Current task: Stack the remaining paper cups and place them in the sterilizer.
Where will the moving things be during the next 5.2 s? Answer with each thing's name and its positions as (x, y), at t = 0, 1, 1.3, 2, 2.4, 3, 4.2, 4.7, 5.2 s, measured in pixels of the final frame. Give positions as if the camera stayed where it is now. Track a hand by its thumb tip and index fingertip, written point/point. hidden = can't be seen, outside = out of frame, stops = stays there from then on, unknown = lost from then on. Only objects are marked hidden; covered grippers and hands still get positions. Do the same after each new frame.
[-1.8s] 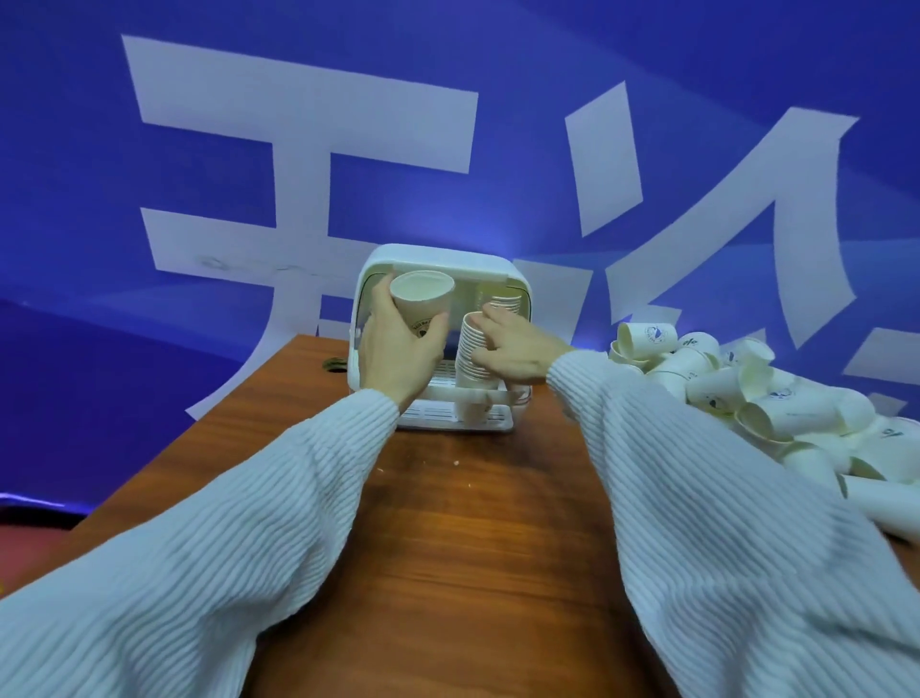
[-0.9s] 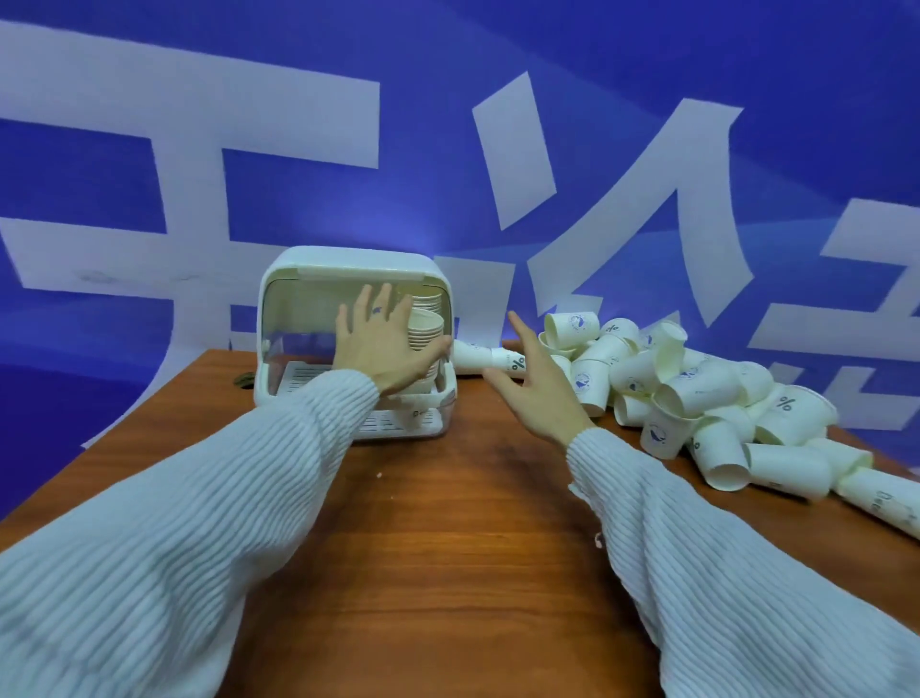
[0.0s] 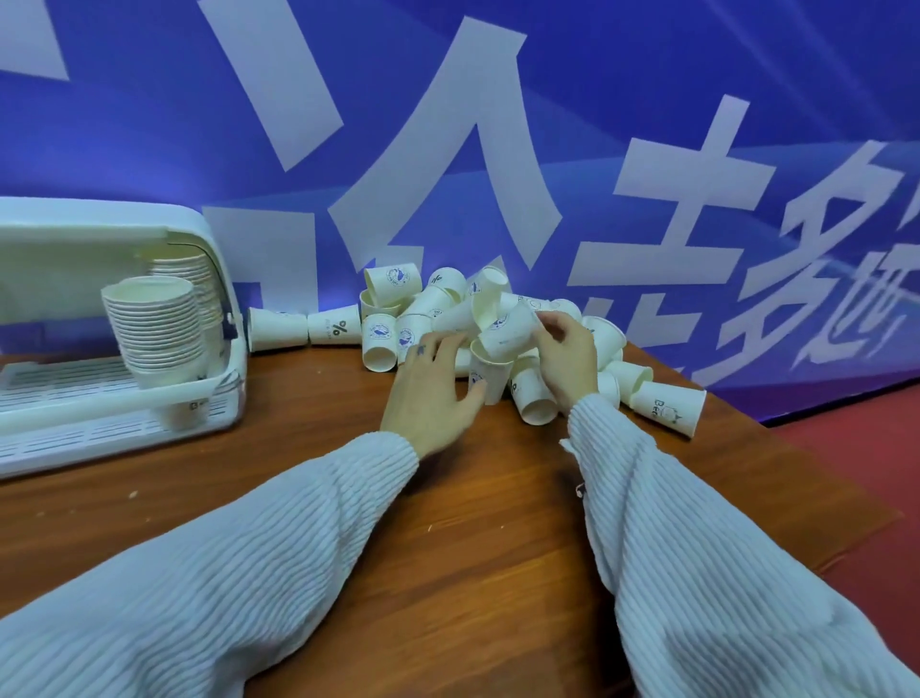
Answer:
white paper cup with blue logo: (507, 332) (409, 387) (388, 379) outside outside (148, 284) hidden hidden hidden
white paper cup with percent sign: (533, 396) (535, 426) (510, 416) (97, 241) (117, 288) hidden hidden hidden hidden
white paper cup: (607, 389) (607, 389) (607, 389) (607, 389) (607, 389) (607, 389) (607, 389) (607, 389) (637, 496)
stack of white paper cups: (158, 338) (158, 338) (158, 338) (158, 338) (158, 338) (162, 321) (95, 320) stops
left hand: (482, 379)/(465, 333) (428, 405)/(388, 326) (407, 393)/(365, 321) outside (25, 220)/outside (184, 323)/(127, 276) (237, 325)/(187, 276) unknown
right hand: (537, 326)/(530, 312) (518, 402)/(538, 381) (514, 388)/(525, 396) (134, 230)/(117, 218) (160, 297)/(124, 257) (237, 318)/(241, 284) (383, 360)/(384, 338) unknown

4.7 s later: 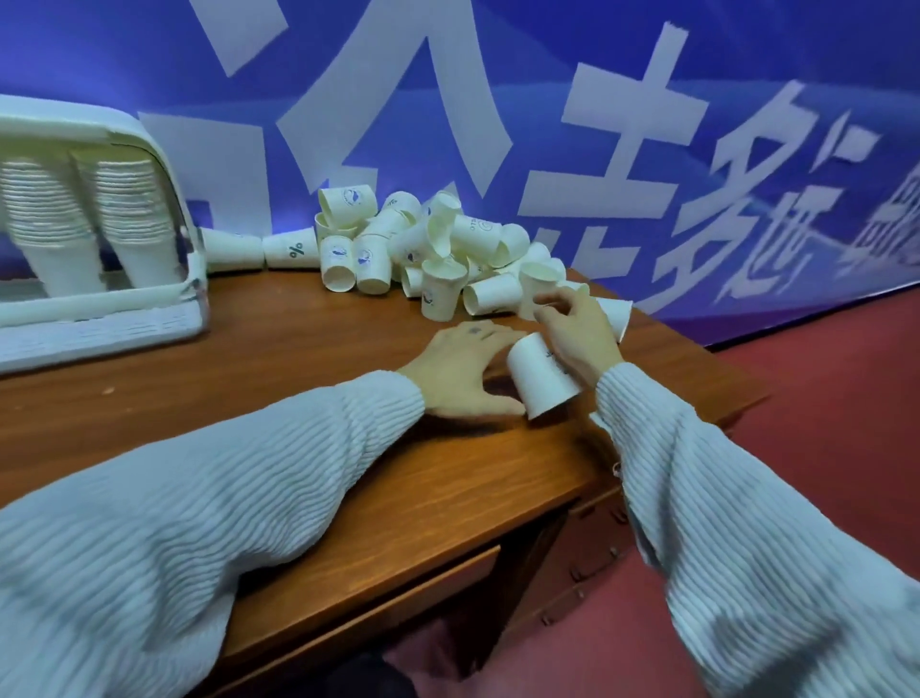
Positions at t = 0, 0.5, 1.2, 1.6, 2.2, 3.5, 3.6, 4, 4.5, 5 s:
white paper cup: (542, 374) (570, 384) (534, 335) (413, 274) outside (147, 261) stops
white paper cup with bear print: (611, 317) (605, 312) (601, 322) (478, 284) (123, 250) hidden hidden hidden hidden hidden
white paper cup with blue logo: (441, 288) (441, 288) (441, 288) (441, 288) (441, 288) (441, 288) (441, 288) (433, 282) (353, 308) (347, 304)
white paper cup with blue logo: (413, 245) (413, 245) (413, 245) (413, 245) (413, 245) (413, 245) (413, 245) (413, 245) (392, 277) (373, 292)

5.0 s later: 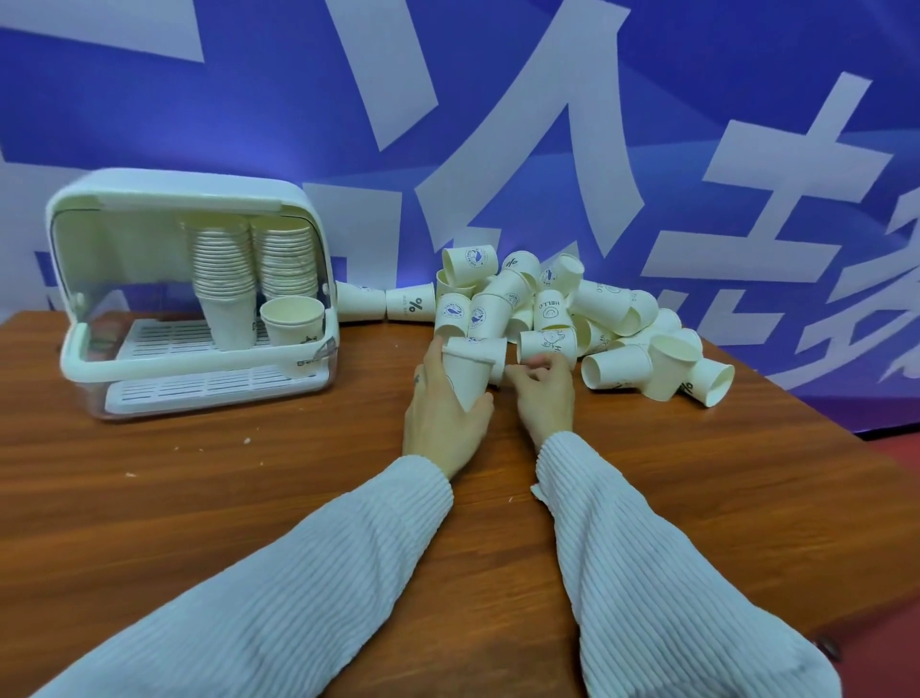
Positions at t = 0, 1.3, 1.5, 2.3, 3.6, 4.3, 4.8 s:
white paper cup with blue logo: (466, 374) (193, 278) (214, 258) (290, 309) (290, 309) (290, 309) hidden
white paper cup with blue logo: (489, 357) (280, 312) (286, 312) hidden hidden hidden hidden
white paper cup with rabbit drawing: (548, 347) (548, 347) (548, 347) (548, 347) (501, 397) (471, 372) (242, 314)
white paper cup with percent sign: (668, 367) (668, 367) (668, 367) (668, 367) (678, 350) (621, 332) (323, 253)
left hand: (487, 393)/(437, 333) (213, 268)/(139, 249) (244, 257)/(170, 229) (433, 351)/(409, 307) (510, 424)/(488, 354) (493, 388)/(448, 324) (270, 325)/(176, 274)
right hand: (510, 369)/(527, 366) (311, 322)/(278, 318) (311, 309)/(289, 281) (545, 363)/(549, 334) (655, 371)/(664, 333) (649, 357)/(644, 343) (352, 264)/(347, 252)

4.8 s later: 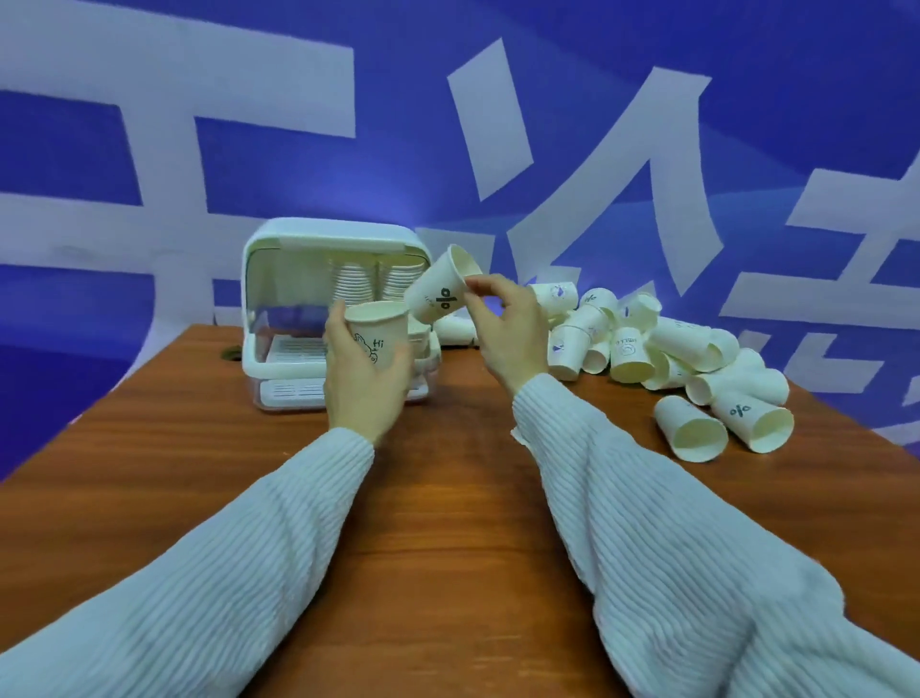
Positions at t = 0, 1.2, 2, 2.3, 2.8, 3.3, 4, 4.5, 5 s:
white paper cup with rabbit drawing: (377, 331) (410, 279) (404, 322) (404, 322) (404, 322) (404, 322) (404, 322) hidden hidden
white paper cup with blue logo: (690, 429) (690, 429) (690, 429) (696, 433) (704, 439) (634, 377) (327, 278) (347, 280) (407, 317)
white paper cup with percent sign: (753, 420) (753, 420) (753, 420) (753, 420) (747, 416) (705, 397) (405, 277) (398, 317) hidden
left hand: (404, 340)/(339, 297) (427, 304)/(392, 259) (639, 438)/(633, 383) unknown
right hand: (469, 294)/(464, 284) (464, 330)/(456, 309) (751, 419)/(751, 408) (783, 431)/(789, 406) (756, 420)/(748, 409) (721, 383)/(711, 387) (442, 272)/(436, 258) (424, 316)/(413, 315) (467, 321)/(458, 318)

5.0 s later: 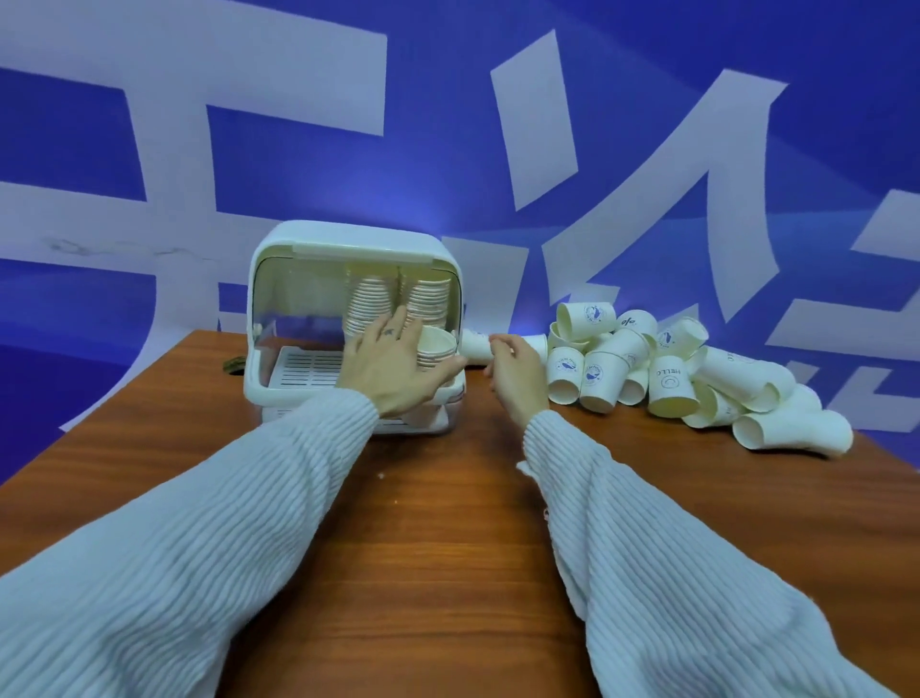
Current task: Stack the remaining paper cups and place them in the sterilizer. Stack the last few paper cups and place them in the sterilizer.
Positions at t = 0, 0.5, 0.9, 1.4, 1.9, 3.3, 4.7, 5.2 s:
white paper cup with blue logo: (563, 374) (563, 374) (568, 363) (555, 378) (515, 388) (433, 333) (422, 333) (422, 333)
white paper cup with blue logo: (602, 381) (602, 381) (605, 372) (592, 392) (571, 412) hidden hidden hidden
white paper cup with blue logo: (624, 350) (624, 350) (624, 350) (624, 350) (624, 350) (624, 350) (495, 392) (469, 358)
white paper cup with blue print: (476, 347) (476, 347) (476, 347) (476, 347) (476, 347) (476, 347) (476, 347) (498, 343)
left hand: (460, 356)/(418, 315) (554, 415)/(548, 378) (580, 384)/(553, 353) (573, 400)/(542, 371) (532, 396)/(490, 372) (454, 338)/(418, 316) (529, 399)/(466, 347) unknown
right hand: (499, 347)/(488, 341) (587, 383)/(630, 377) (593, 379)/(628, 365) (594, 395)/(617, 375) (587, 404)/(594, 399) (487, 358)/(510, 319) (545, 374)/(538, 374) unknown

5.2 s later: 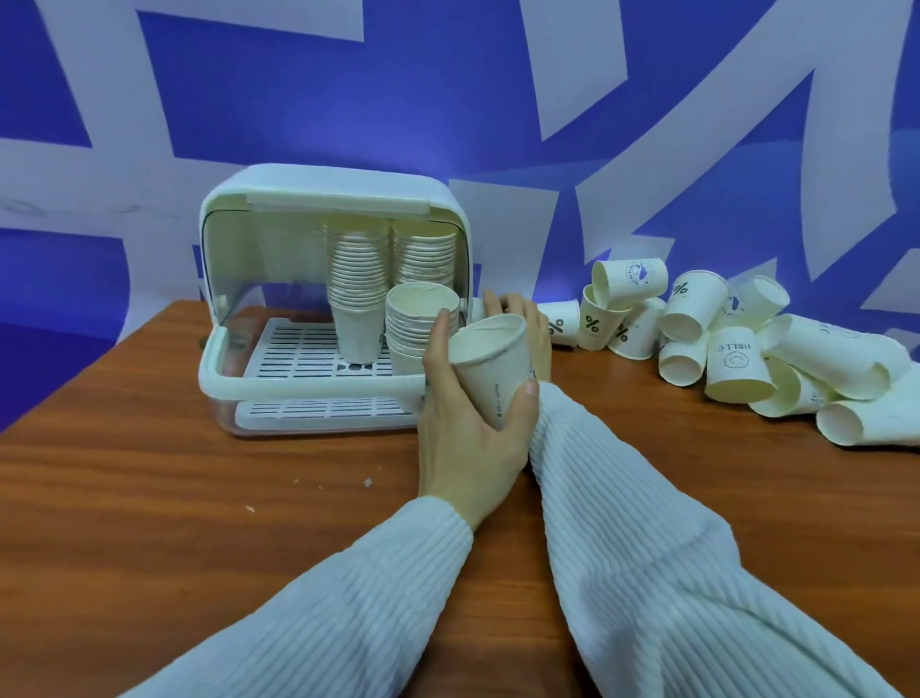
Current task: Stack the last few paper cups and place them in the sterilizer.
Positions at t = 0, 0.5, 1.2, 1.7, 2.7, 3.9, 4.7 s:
white paper cup with blue logo: (478, 338) (436, 291) (346, 248) (437, 271) (395, 295) (395, 295) hidden
white paper cup with blue print: (519, 315) (551, 311) (424, 292) hidden hidden hidden hidden
white paper cup with percent sign: (559, 322) (559, 322) (559, 322) (565, 322) (574, 320) (571, 313) (355, 246)
white paper cup with blue logo: (630, 281) (630, 281) (630, 281) (630, 281) (633, 279) (665, 266) (450, 214)

